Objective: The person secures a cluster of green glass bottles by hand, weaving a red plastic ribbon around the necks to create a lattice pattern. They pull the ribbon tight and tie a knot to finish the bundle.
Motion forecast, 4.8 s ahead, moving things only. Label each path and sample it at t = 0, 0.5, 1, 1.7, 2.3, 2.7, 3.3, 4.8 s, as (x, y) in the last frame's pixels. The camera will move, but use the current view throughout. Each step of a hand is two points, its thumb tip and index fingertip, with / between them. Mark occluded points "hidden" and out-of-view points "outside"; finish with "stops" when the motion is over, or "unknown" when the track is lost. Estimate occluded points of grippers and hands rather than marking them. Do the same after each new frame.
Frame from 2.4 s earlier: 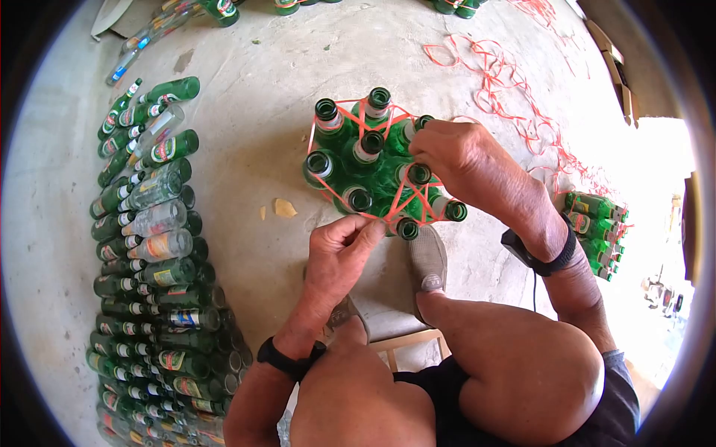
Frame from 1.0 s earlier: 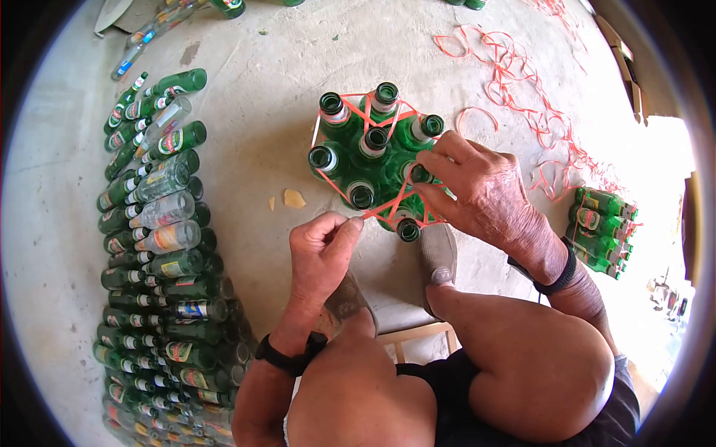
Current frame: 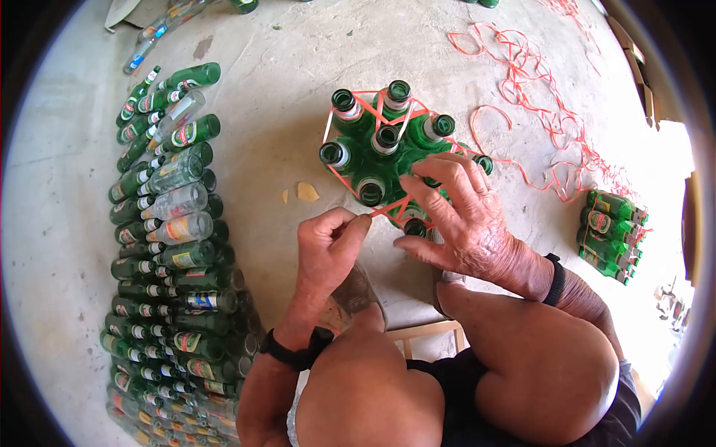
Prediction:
red plastic ribbon: (384, 209) (379, 213) (376, 217) (379, 216) (403, 201) (399, 196) (393, 182) (381, 171)
left hand: (362, 220)/(357, 232) (356, 224)/(348, 240) (354, 228)/(345, 245) (353, 227)/(344, 243) (387, 191)/(379, 207) (397, 176)/(388, 195) (393, 172)/(392, 177) (363, 168)/(363, 166)
right hand: (411, 241)/(409, 181) (413, 236)/(414, 179) (415, 236)/(417, 180) (415, 238)/(413, 200) (408, 236)/(417, 197) (405, 217)/(419, 197) (402, 200)/(403, 193) (406, 189)/(408, 184)

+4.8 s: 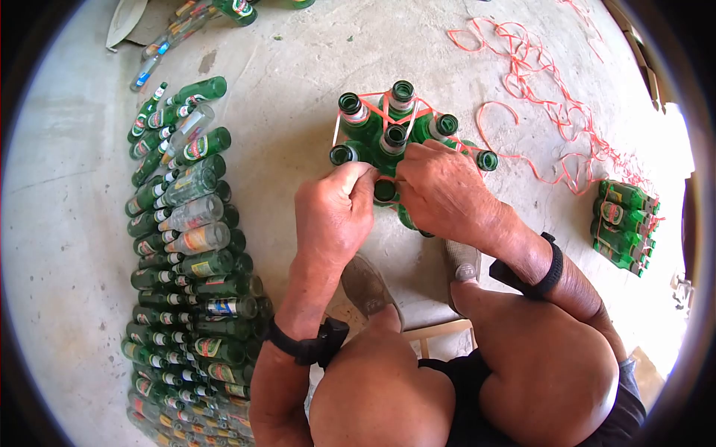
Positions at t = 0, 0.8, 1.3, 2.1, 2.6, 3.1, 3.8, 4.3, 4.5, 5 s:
red plastic ribbon: (386, 178) (380, 182) (389, 192) (370, 191) (366, 191) (365, 192) (371, 201) (387, 208) (387, 209) (381, 208)
left hand: (369, 176)/(369, 174) (364, 179)/(357, 182) (357, 180)/(354, 179) (353, 193)/(348, 194) (351, 195)/(349, 193) (355, 194)/(356, 189) (365, 206)/(366, 204) (382, 218)/(387, 208) (383, 218)/(387, 209) (385, 211)/(385, 206)
right hand: (412, 193)/(414, 189) (409, 205)/(414, 198) (420, 247)/(414, 182) (422, 241)/(417, 187) (434, 254)/(434, 208) (450, 238)/(488, 150) (454, 202)/(476, 126) (473, 173)/(459, 103) (529, 145)/(507, 115) (414, 211)/(400, 205)

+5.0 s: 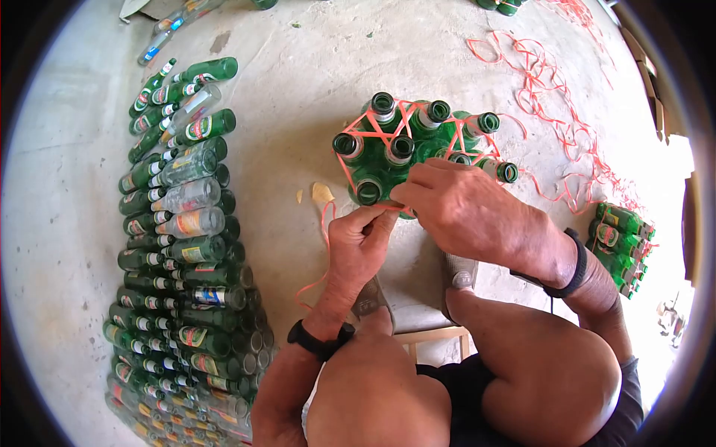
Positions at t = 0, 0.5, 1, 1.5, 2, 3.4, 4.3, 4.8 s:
red plastic ribbon: (394, 207) (380, 207) (385, 203) (391, 201) (394, 204) (407, 198) stops
left hand: (396, 211)/(396, 205) (385, 205)/(381, 212) (384, 207)/(382, 211) (386, 203)/(386, 215) (402, 210)/(401, 211) (402, 209)/(409, 207) stops
right hand: (429, 213)/(416, 206) (407, 216)/(403, 216) (408, 205)/(410, 205) (421, 210)/(431, 204) (413, 204)/(421, 194) (436, 183)/(440, 182) (428, 150)/(429, 146) (427, 150)/(425, 150)

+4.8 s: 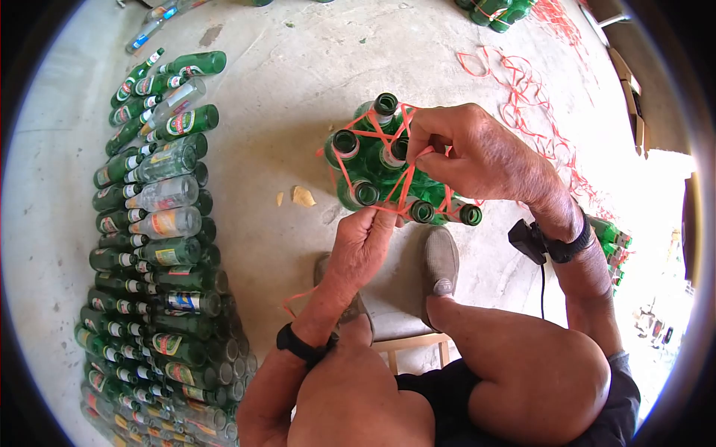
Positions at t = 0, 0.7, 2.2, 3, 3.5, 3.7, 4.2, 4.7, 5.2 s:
red plastic ribbon: (402, 199) (401, 200) (397, 200) (392, 213) (392, 214) (388, 211) (384, 213) (385, 217) (395, 207)
left hand: (391, 205)/(400, 213) (389, 205)/(401, 217) (392, 206)/(399, 218) (380, 249)/(364, 265) (385, 253)/(379, 257) (382, 248)/(380, 245) (372, 251)/(371, 256) (372, 259)/(371, 265) (379, 217)/(369, 223)
right hand: (428, 156)/(425, 157) (411, 169)/(413, 166) (401, 125)/(404, 127) (421, 163)/(407, 139) (416, 166)/(406, 136) (417, 171)/(403, 137) (420, 179)/(405, 136) stops

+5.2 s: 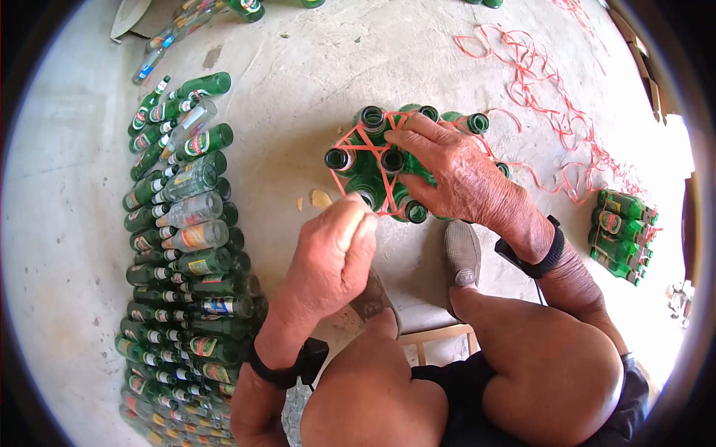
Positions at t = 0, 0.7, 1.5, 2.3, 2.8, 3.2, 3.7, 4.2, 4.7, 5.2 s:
red plastic ribbon: (384, 209) (379, 199) (370, 196) (353, 186) (348, 188) (347, 191) (346, 188) (343, 180) stops
left hand: (369, 220)/(361, 226) (358, 164)/(353, 176) (334, 172)/(344, 185) (330, 169)/(315, 183) (326, 181)/(308, 202) (333, 186)/(317, 208) (337, 180)/(335, 192) (341, 165)/(346, 174) (339, 166)/(348, 175) (345, 164)/(353, 165)
right hand: (412, 177)/(390, 134) (420, 172)/(395, 132) (423, 174)/(391, 131) (424, 172)/(394, 132) (425, 171)/(395, 132) (426, 170)/(398, 131) (426, 170)/(397, 131) (376, 189)/(370, 179) (362, 191)/(353, 189) (362, 181)/(352, 177)

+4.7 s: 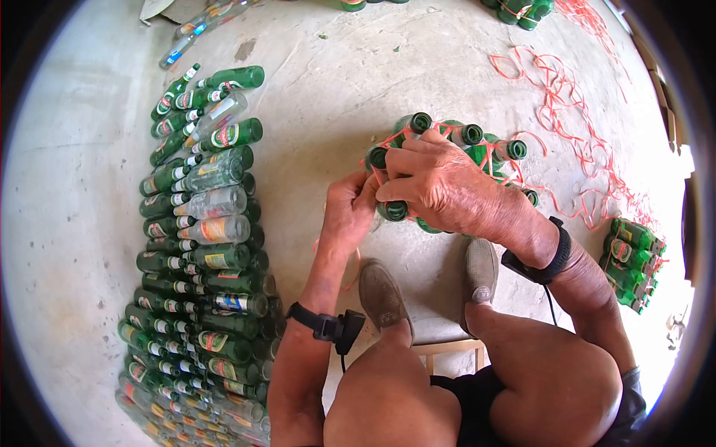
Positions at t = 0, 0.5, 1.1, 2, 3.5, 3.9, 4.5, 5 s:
left hand: (379, 175)/(385, 186) (386, 175)/(392, 176) (388, 178)/(391, 185) (390, 178)/(395, 181) (383, 192)/(387, 190) (383, 191)/(388, 193) (380, 182)/(385, 190) (381, 185)/(388, 188)
right hand: (405, 204)/(397, 201) (404, 194)/(396, 190) (407, 195)/(393, 191) (407, 195)/(392, 188) (405, 187)/(398, 180) (408, 188)/(401, 185) (409, 189)/(405, 188) (406, 195)/(400, 182)

